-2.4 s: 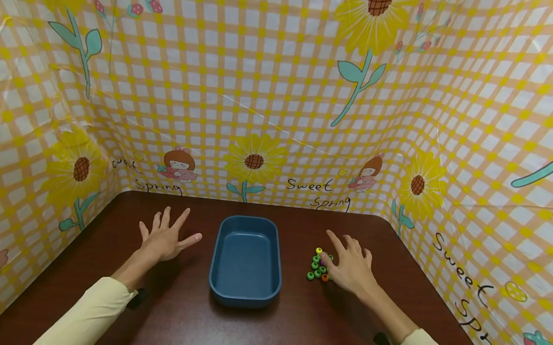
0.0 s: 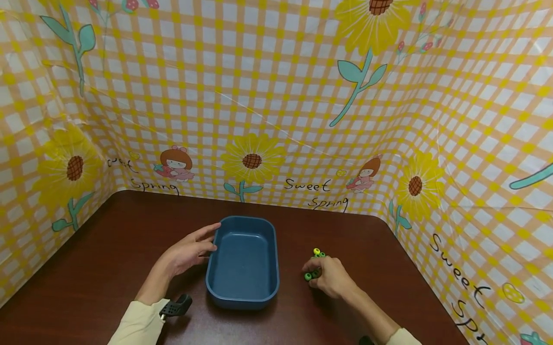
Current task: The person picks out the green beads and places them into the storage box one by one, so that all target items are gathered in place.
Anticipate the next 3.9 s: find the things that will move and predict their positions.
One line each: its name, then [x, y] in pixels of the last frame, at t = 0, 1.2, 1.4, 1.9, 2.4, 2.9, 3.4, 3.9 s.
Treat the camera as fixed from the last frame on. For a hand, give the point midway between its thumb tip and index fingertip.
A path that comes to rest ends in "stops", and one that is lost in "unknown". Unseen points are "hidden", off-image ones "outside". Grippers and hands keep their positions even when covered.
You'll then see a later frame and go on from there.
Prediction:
green bead: [308, 276] [305, 265] [302, 258] [287, 245] [270, 238] [260, 239] stops
right hand: [320, 277] [317, 264] [314, 257] [298, 244] [283, 238] [273, 239] stops

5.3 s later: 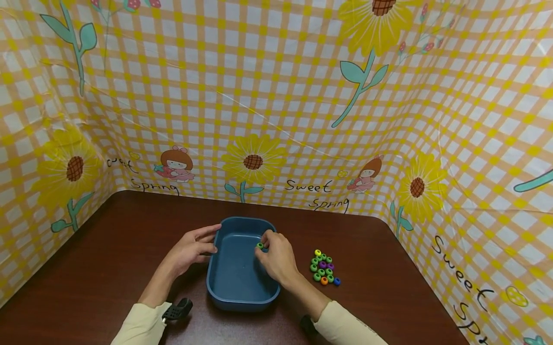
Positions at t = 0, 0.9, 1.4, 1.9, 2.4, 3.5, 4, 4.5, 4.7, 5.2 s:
right hand: [273, 244] [273, 244] [273, 244] [273, 244] [280, 237] [324, 257] [330, 270] [330, 274] stops

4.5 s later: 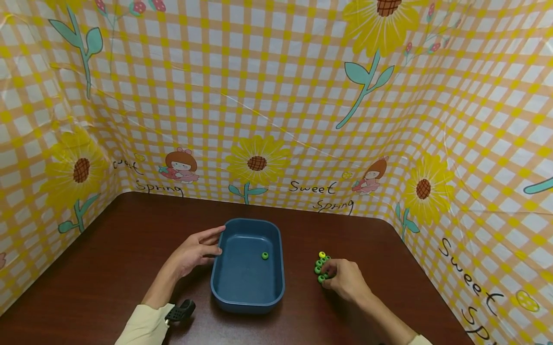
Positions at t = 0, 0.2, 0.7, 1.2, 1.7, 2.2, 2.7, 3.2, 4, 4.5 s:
green bead: [321, 278] [321, 278] [321, 279] [312, 267] [297, 251] [278, 242] [267, 243] [263, 248] [262, 252] [261, 252]
right hand: [335, 277] [334, 278] [334, 278] [325, 267] [310, 251] [291, 242] [280, 242] [275, 246] [273, 251] [274, 252]

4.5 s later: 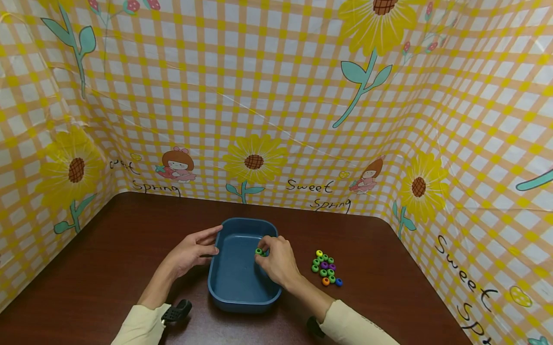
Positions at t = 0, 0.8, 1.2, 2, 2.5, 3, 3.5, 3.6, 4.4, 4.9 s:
green bead: [258, 251] [258, 251] [259, 255] [260, 265] stops
right hand: [271, 251] [271, 251] [271, 250] [278, 244] [300, 245] [326, 253] [341, 265] [342, 267] [343, 278] [343, 279]

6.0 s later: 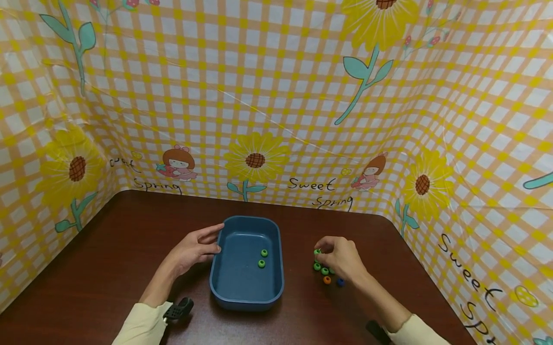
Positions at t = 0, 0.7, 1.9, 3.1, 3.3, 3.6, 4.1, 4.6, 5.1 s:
green bead: [318, 252] [293, 243] [262, 245] [260, 250] [261, 250] [261, 251] [256, 250] [264, 238] [264, 238]
right hand: [329, 251] [305, 241] [275, 242] [272, 249] [273, 250] [273, 250] [272, 250] [272, 249] [275, 246]

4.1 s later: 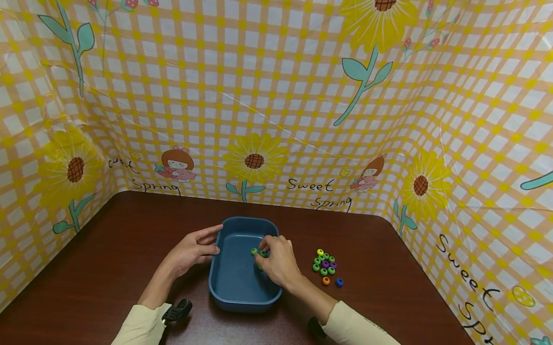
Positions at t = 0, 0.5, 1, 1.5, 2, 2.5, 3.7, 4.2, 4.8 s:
green bead: [255, 251] [263, 239] stops
green bead: [331, 271] [331, 271] [331, 271] [331, 271] hidden hidden [331, 271] [331, 271] [324, 258]
right hand: [271, 251] [271, 250] [274, 247] [292, 241] [317, 244] [334, 253] [342, 269] [342, 270] [335, 256]

